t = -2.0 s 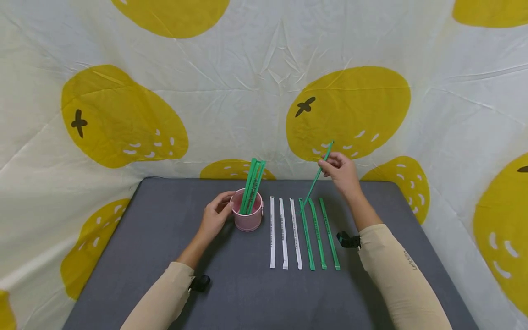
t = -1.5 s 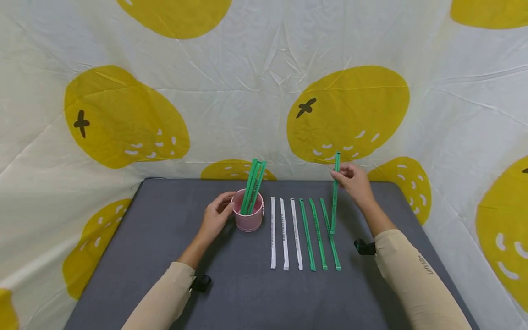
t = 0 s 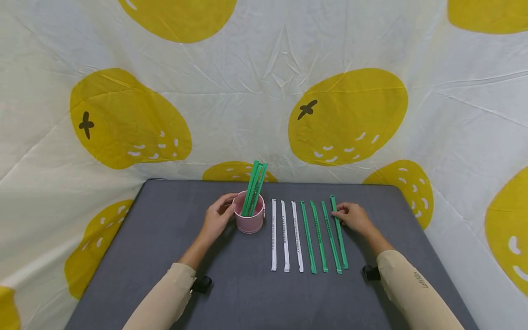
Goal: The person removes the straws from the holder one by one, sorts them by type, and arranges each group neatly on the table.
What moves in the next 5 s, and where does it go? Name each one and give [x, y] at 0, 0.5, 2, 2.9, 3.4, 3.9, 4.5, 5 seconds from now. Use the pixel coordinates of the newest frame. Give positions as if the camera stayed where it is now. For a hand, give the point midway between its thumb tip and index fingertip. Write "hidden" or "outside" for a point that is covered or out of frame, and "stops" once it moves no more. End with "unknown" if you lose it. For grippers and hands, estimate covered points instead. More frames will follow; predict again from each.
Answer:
right hand: [340, 213] [341, 215] [343, 219] [345, 217] [340, 207] [314, 195] [281, 184] [267, 180]

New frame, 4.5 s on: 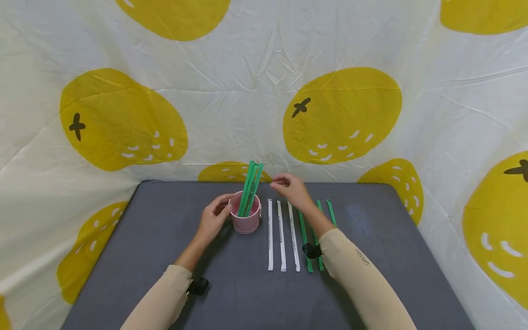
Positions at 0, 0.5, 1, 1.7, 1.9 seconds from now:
green wrapped straw: [254, 191] [254, 191] [255, 189] [260, 184] [262, 181]
right hand: [276, 183] [263, 179] [262, 179] [269, 168] [272, 164]

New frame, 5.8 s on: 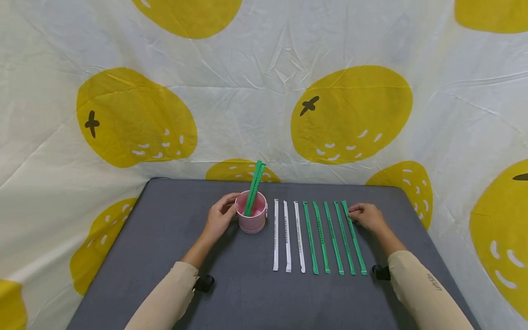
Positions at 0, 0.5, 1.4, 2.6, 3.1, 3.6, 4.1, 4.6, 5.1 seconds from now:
green wrapped straw: [354, 237] [354, 236] [353, 236] [351, 219] stops
green wrapped straw: [257, 190] [257, 190] [257, 190] [257, 190] [257, 190] [257, 190] [256, 189] [261, 183] [271, 174]
right hand: [355, 214] [355, 215] [355, 215] [306, 188] [275, 177] [264, 176] [264, 174] [268, 167] [278, 154]

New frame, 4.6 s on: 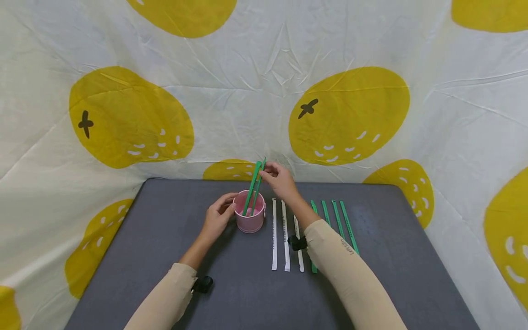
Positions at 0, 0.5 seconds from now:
green wrapped straw: [258, 186] [267, 178]
right hand: [266, 170] [276, 157]

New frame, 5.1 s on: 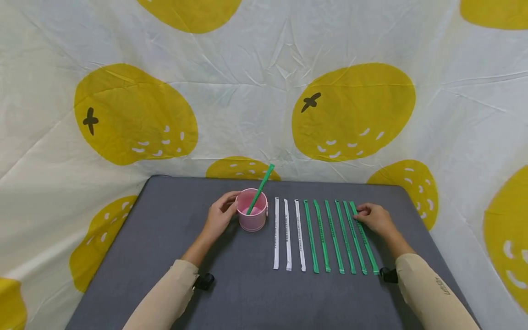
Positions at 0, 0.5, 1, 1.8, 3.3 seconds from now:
right hand: [362, 215] [365, 216] [366, 217] [336, 195] [270, 173]

